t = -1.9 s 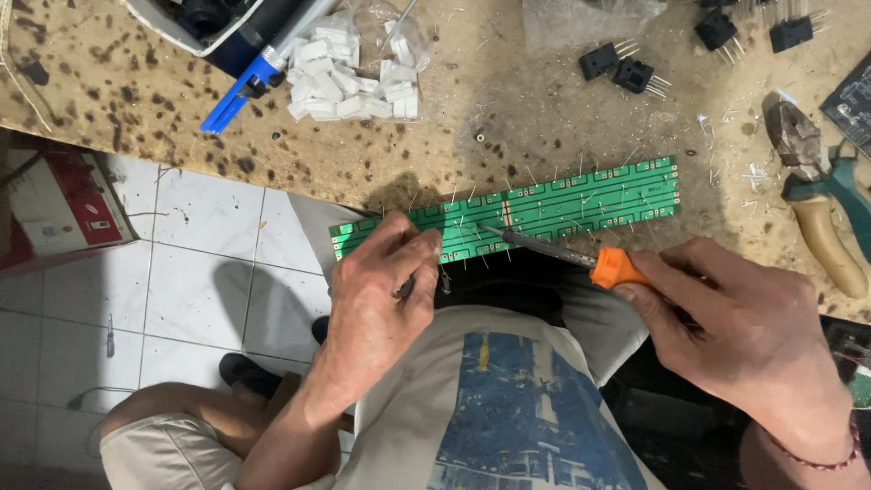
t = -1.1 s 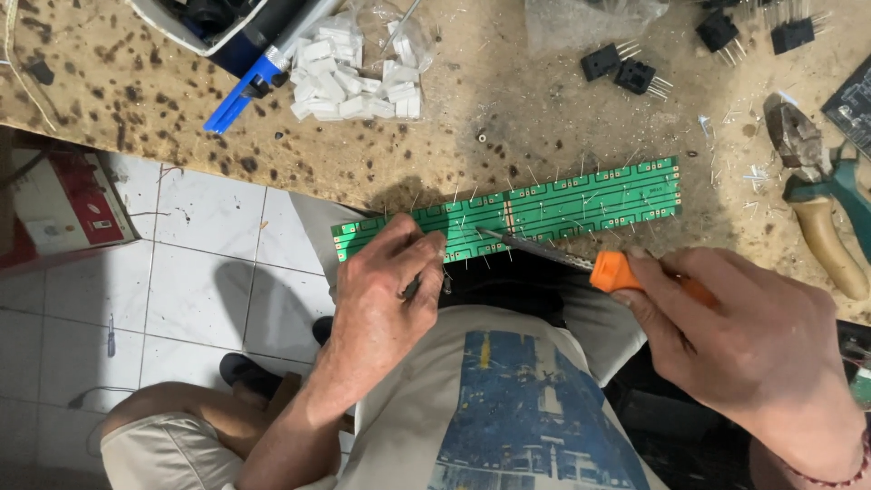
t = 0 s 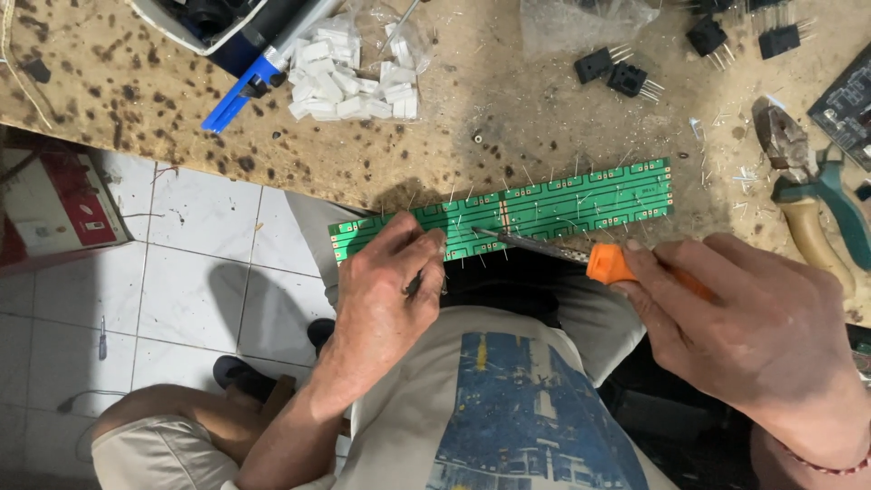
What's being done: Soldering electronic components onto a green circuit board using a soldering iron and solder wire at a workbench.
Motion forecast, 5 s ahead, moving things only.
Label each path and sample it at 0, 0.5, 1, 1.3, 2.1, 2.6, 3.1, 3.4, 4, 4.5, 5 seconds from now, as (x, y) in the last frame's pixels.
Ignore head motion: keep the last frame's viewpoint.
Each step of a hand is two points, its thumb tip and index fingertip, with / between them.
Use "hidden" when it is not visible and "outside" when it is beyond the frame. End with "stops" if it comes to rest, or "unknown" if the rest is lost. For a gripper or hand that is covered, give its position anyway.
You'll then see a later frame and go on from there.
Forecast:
thin silver solder wire: (448, 233) (451, 232) (453, 233) (453, 232) (441, 245) (446, 229) (453, 226) (455, 226) (429, 251) (402, 286) (520, 347)
left hand: (423, 259)/(443, 253) (432, 256)/(446, 244) (435, 257)/(447, 246) (431, 258)/(446, 246) (432, 265)/(441, 257) (407, 251)/(437, 245) (416, 261)/(445, 235) (424, 258)/(448, 235) (416, 267)/(427, 258) (386, 298)/(386, 282) (520, 343)/(524, 336)
right hand: (629, 291)/(628, 259) (632, 289)/(630, 253) (655, 271)/(629, 261) (649, 266)/(630, 265) (633, 282)/(635, 256) (627, 285)/(628, 254) (626, 282)/(631, 256) (628, 286)/(630, 255) (657, 256)/(636, 264) (654, 259)/(643, 263) (574, 314)/(564, 274)

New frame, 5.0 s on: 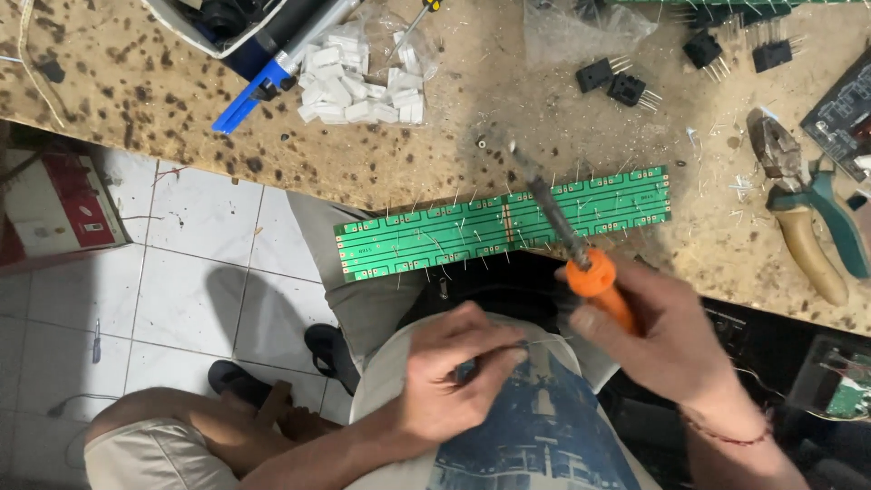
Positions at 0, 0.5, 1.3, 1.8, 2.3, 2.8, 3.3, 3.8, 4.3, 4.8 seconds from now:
orange-handled soldering iron: (584, 263) (613, 272) (480, 209) (467, 222) (569, 231) (592, 300) (587, 300) (575, 307) stops
thin silver solder wire: (521, 346) (536, 336) (432, 287) (433, 283) (447, 278) (448, 270) stops
left hand: (521, 343)/(525, 336) (513, 346)/(531, 336) (408, 318)/(425, 262) (405, 314)/(427, 261) (430, 306)/(441, 292) (436, 297)/(441, 308) (436, 287)/(445, 287) (430, 288)/(446, 283) (439, 286)/(441, 301) (438, 286)/(445, 286)
right hand: (574, 316)/(564, 276) (558, 319)/(562, 325) (484, 250)/(525, 249) (506, 240)/(532, 256) (579, 275)/(586, 212) (620, 340)/(623, 302) (614, 340)/(621, 301) (595, 341)/(609, 310) (598, 353)/(609, 316) (594, 342)/(609, 310)

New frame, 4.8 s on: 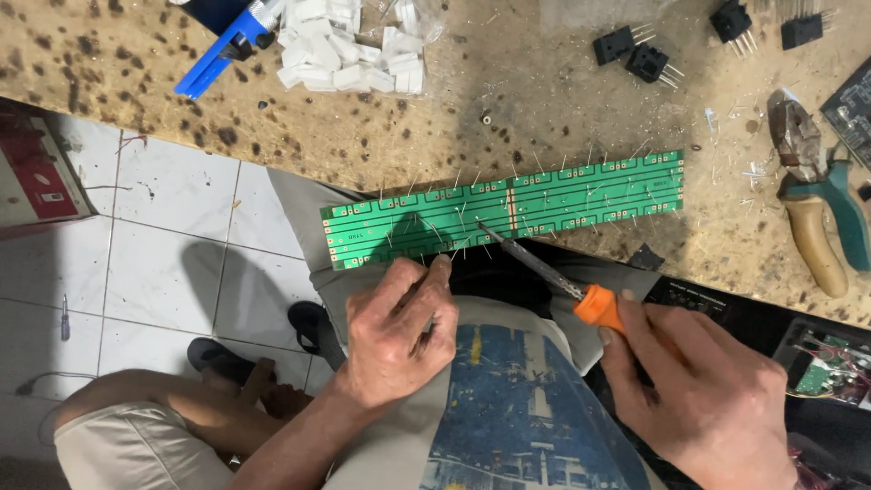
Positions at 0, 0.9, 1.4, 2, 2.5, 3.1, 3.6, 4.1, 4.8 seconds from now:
orange-handled soldering iron: (587, 298) (595, 300) (588, 300) (584, 304) (584, 304) (615, 293) (595, 293) (593, 295) (611, 303)
left hand: (440, 277)/(448, 278) (435, 280)/(448, 279) (440, 274)/(447, 278) (441, 270)/(457, 266) (445, 280)/(448, 297) (439, 282)/(451, 276) (447, 267)/(455, 269) (447, 264)/(454, 274) (440, 290)/(459, 277)
right hand: (604, 338)/(621, 304) (620, 339)/(626, 308) (614, 347)/(619, 308) (609, 352)/(616, 313) (607, 346)/(615, 318) (650, 333)/(653, 306) (620, 337)/(628, 300) (619, 334)/(623, 299) (645, 344)/(648, 304)

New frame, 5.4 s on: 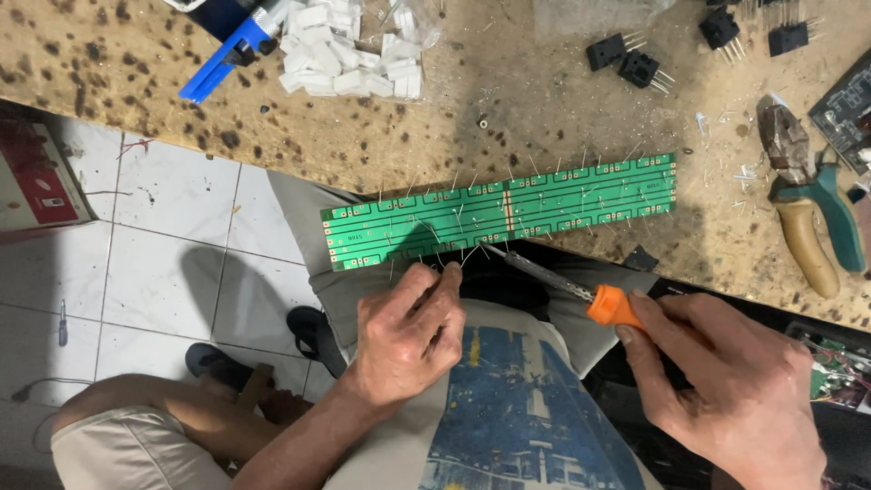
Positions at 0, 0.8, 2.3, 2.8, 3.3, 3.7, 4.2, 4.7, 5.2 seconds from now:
orange-handled soldering iron: (597, 299) (600, 290) (623, 274) (606, 275) (605, 275) (632, 277) (593, 291) (609, 256) (633, 285)
thin silver solder wire: (463, 261) (465, 259) (461, 259) (468, 255) (472, 253) (461, 262) (549, 338) (507, 303) (484, 266)
left hand: (436, 292)/(462, 273) (445, 288)/(463, 270) (442, 284)/(461, 272) (450, 285)/(467, 265) (455, 284)/(470, 262) (448, 288)/(457, 272) (547, 352)/(556, 339) (471, 323)/(477, 346) (461, 284)/(477, 285)
right hand: (634, 339)/(635, 306) (638, 329)/(637, 299) (669, 305)/(675, 287) (644, 304)/(649, 288) (650, 314)/(645, 285) (698, 363)/(678, 323) (556, 336)/(559, 334) (620, 300)/(635, 259) (677, 312)/(666, 284)

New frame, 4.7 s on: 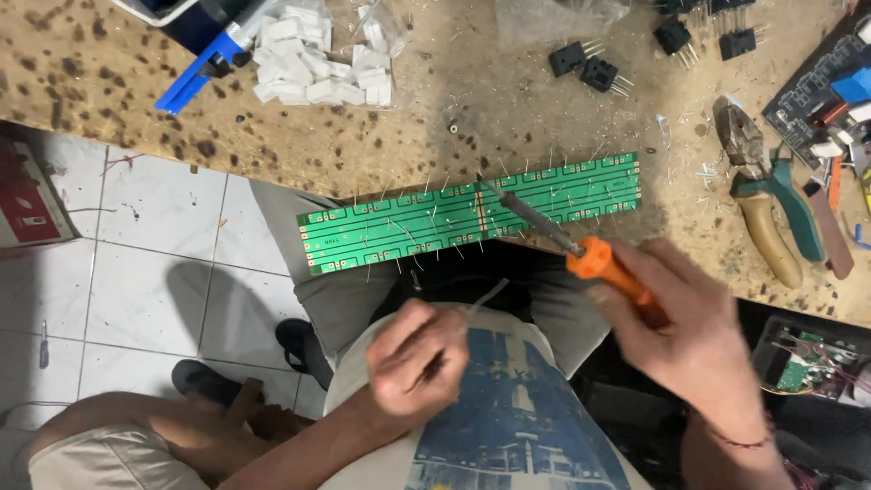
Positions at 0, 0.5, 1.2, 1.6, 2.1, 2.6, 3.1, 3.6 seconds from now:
orange-handled soldering iron: (580, 252) (604, 280) (601, 272) (602, 273) (601, 272) (611, 270) (601, 272) (602, 272)
thin silver solder wire: (482, 299) (459, 264) (461, 263) (463, 260) (464, 257) (459, 256) (463, 254) (465, 253)
left hand: (447, 320)/(454, 342) (437, 283)/(452, 282) (444, 281)/(456, 274) (446, 275)/(458, 271) (446, 272)/(460, 268) stops
right hand: (592, 293)/(604, 254) (646, 303)/(635, 277) (647, 302)/(637, 270) (651, 308)/(642, 273) (644, 304)/(640, 272) (653, 308)/(652, 271) (642, 312)/(637, 274) (641, 311)/(640, 272)

